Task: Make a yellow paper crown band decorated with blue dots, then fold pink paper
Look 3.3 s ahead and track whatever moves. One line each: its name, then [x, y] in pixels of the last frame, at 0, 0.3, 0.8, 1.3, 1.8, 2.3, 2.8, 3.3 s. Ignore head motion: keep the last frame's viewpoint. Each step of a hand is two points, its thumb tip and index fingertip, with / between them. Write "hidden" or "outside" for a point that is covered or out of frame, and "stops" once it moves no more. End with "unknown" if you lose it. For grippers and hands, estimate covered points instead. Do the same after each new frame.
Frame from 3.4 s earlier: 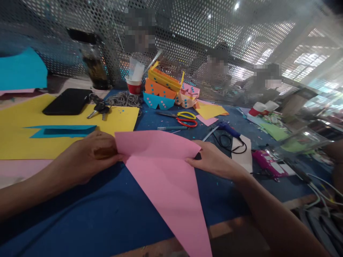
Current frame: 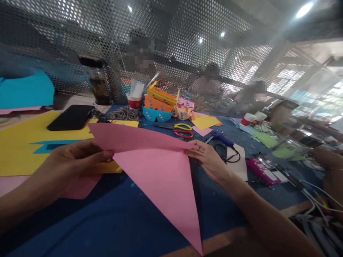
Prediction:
large triangular pink paper: [159, 167] [160, 170] [162, 176] [163, 178] [163, 179] [164, 179] [163, 180] [165, 182]
left hand: [112, 152]/[113, 146] [112, 152]/[113, 147] [113, 152]/[112, 149] [108, 154]/[110, 150] [107, 153]/[110, 151] [110, 153]/[112, 152] [106, 156]/[109, 152] [112, 156]/[112, 156]

